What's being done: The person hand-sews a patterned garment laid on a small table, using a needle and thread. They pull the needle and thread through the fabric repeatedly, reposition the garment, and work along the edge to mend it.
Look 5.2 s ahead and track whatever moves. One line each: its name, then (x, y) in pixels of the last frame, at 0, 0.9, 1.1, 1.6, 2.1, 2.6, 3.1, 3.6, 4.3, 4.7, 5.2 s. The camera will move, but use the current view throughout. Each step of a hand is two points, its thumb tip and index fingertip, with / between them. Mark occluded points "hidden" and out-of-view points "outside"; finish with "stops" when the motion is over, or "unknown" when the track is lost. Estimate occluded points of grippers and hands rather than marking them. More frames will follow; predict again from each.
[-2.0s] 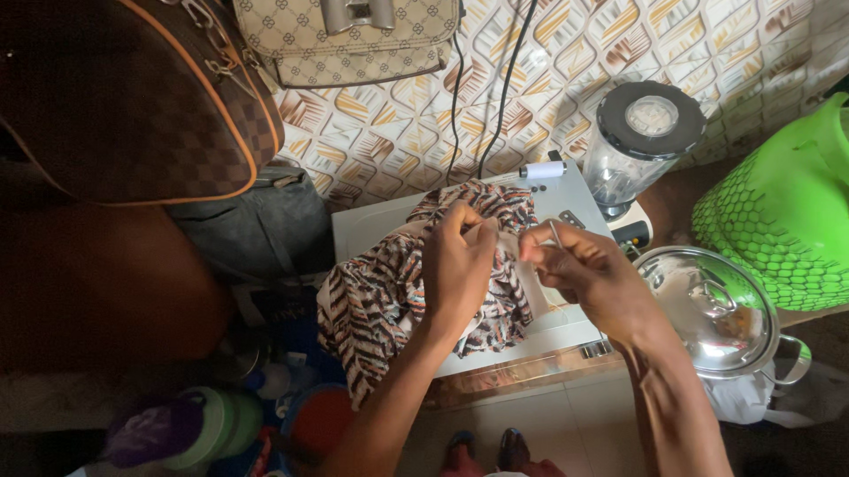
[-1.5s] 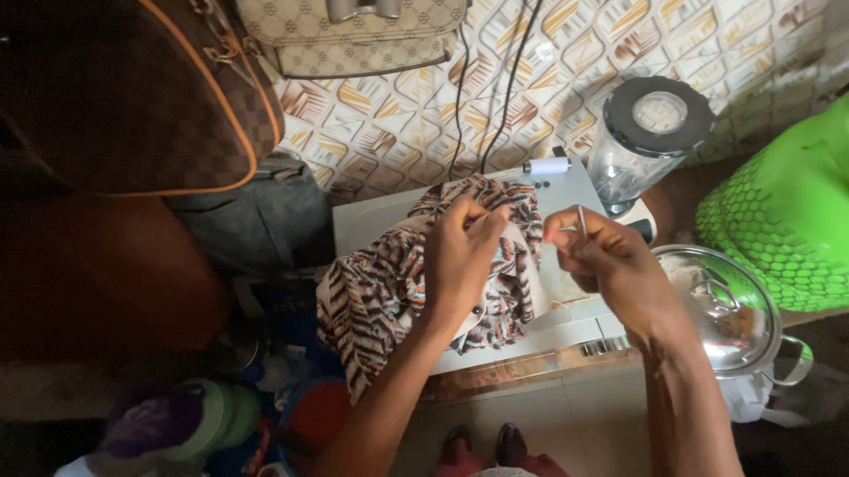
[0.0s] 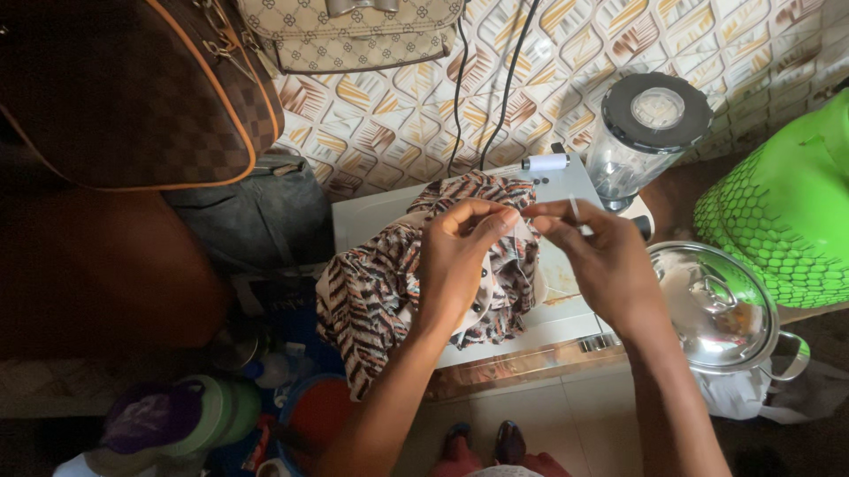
sewing needle with white thread: (574, 212) (538, 224) (524, 232) (519, 240) (517, 241) (507, 246) (573, 195) (561, 222) (545, 231) (551, 227) (514, 256)
left hand: (512, 215)/(512, 217) (507, 219)/(504, 218) (506, 218)/(503, 219) (501, 216)/(501, 210) (503, 219)/(500, 211) (489, 227)/(483, 219) (509, 234)/(507, 228) (514, 236)/(514, 231) (492, 219)/(491, 217) stops
right hand: (538, 222)/(534, 218) (551, 224)/(545, 218) (540, 242)/(545, 237) (532, 249)/(536, 247) (527, 250)/(531, 248) (514, 254)/(516, 255) (559, 210)/(545, 222) (536, 240)/(529, 244) (534, 239)/(537, 228) (541, 227)/(552, 194) (529, 255)/(524, 262)

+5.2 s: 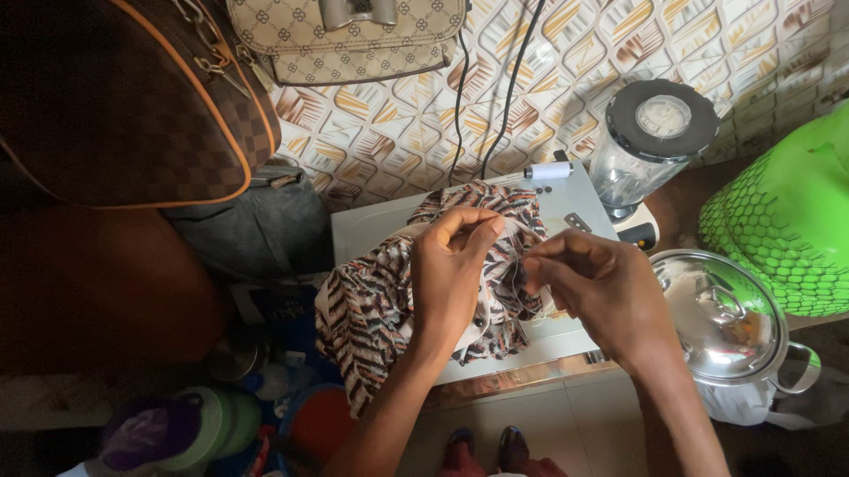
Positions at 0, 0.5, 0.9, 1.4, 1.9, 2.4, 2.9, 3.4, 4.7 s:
left hand: (499, 223)/(498, 222) (499, 228)/(501, 229) (506, 232)/(503, 228) (502, 234)/(498, 231) (499, 246)/(495, 241) (499, 247)/(491, 246) (504, 247)/(491, 258) (506, 251)/(495, 263) (521, 256)/(512, 268)

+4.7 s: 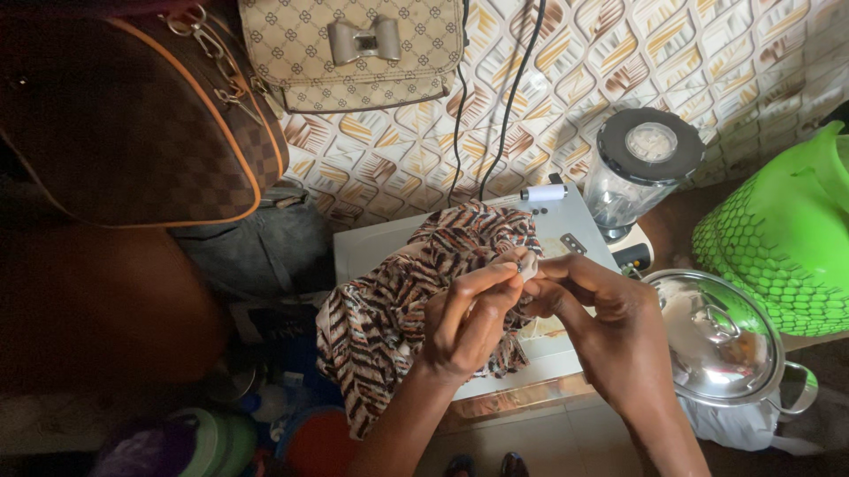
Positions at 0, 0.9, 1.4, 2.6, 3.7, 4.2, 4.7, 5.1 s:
sewing needle with white thread: (529, 278) (523, 277) (524, 279) (526, 282) (529, 253) (530, 262) (601, 236) (526, 272)
left hand: (518, 274)/(510, 286) (508, 264)/(501, 280) (511, 267)/(498, 285) (517, 274)/(503, 287) (513, 275)/(505, 281) (515, 277)/(515, 270) (495, 280)/(505, 277) (495, 278)/(499, 272)
right hand: (533, 289)/(532, 280) (539, 296)/(533, 280) (543, 298)/(537, 281) (547, 301)/(534, 278) (547, 265)/(536, 257) (540, 275)/(538, 267) (629, 228)/(621, 233) (533, 281)/(529, 271)

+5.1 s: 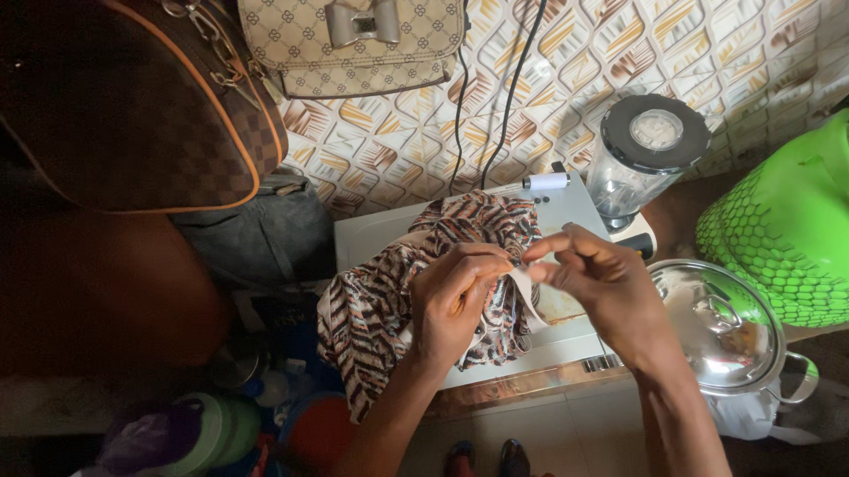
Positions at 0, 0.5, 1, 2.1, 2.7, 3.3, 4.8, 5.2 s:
sewing needle with white thread: (528, 262) (573, 244) (521, 262) (523, 259) (523, 252) (567, 234) (566, 237) (533, 248)
left hand: (497, 268)/(500, 261) (497, 267)/(497, 262) (498, 265)/(498, 262) (498, 263)/(499, 257) (499, 261)/(497, 255) (499, 264)/(503, 256) (500, 253)/(496, 253) (494, 248)/(491, 246)
right hand: (536, 272)/(531, 262) (577, 251)/(580, 245) (533, 264)/(527, 255) (533, 262)/(529, 253) (536, 261)/(529, 245) (552, 237)/(556, 234) (559, 249)/(548, 218) (550, 263)/(550, 247)

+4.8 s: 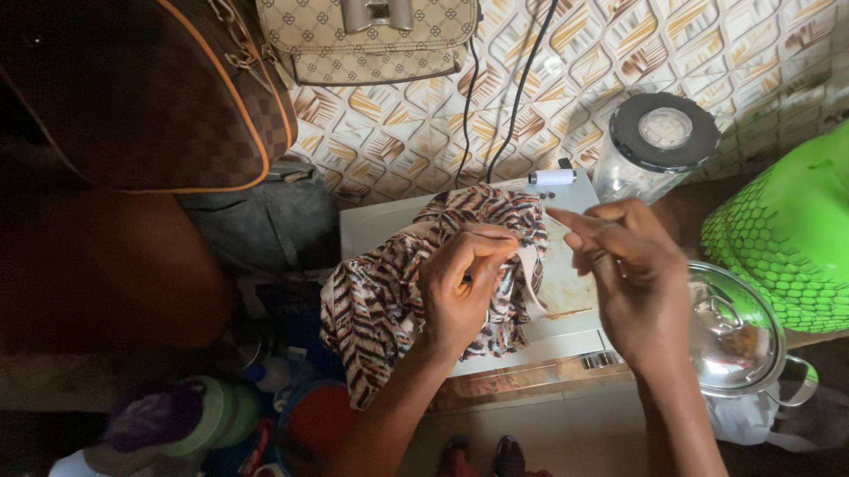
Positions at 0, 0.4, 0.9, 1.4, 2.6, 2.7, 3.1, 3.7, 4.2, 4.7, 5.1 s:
sewing needle with white thread: (573, 233) (540, 243) (535, 245) (535, 242) (630, 240) (587, 235) (539, 236) (528, 235) (558, 248) (520, 242) (537, 261)
left hand: (506, 247)/(503, 247) (500, 242)/(498, 240) (499, 243)/(497, 239) (509, 248)/(510, 245) (516, 254)/(508, 255) (517, 251)/(506, 253) (511, 248)/(502, 251) (504, 241)/(489, 245) (503, 243)/(488, 248) (503, 242)/(491, 246) (499, 242)/(484, 246)
right hand: (566, 245)/(556, 214) (556, 259)/(557, 243) (550, 259)/(553, 245) (551, 254)/(555, 238) (655, 217)/(642, 223) (600, 236)/(591, 237) (538, 259)/(543, 256) (542, 245)/(543, 234) (557, 248)/(561, 241) (521, 252)/(529, 243) (550, 266)/(555, 260)

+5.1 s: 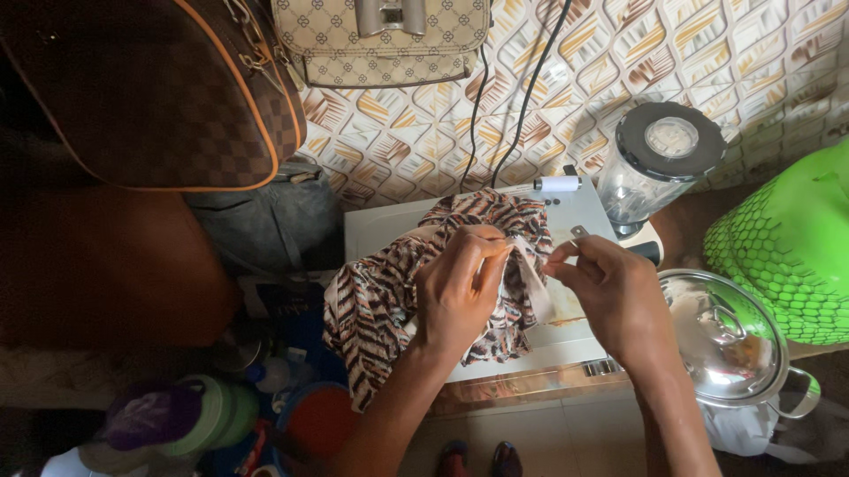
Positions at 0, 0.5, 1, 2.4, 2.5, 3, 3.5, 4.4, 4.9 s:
sewing needle with white thread: (544, 266) (528, 241) (538, 247) (570, 238) (574, 231) (564, 242) (632, 235) stops
left hand: (507, 246)/(492, 250) (508, 247)/(495, 251) (509, 246)/(493, 253) (511, 246)/(503, 244) (512, 248)/(504, 245) (523, 250)/(520, 246) stops
right hand: (557, 271)/(562, 265) (545, 255)/(542, 243) (541, 264)/(543, 251) (561, 256)/(555, 207) (575, 253)/(557, 199) (577, 252)/(566, 233) (581, 253)/(573, 238) (573, 256)/(572, 237) (572, 257)/(570, 240)

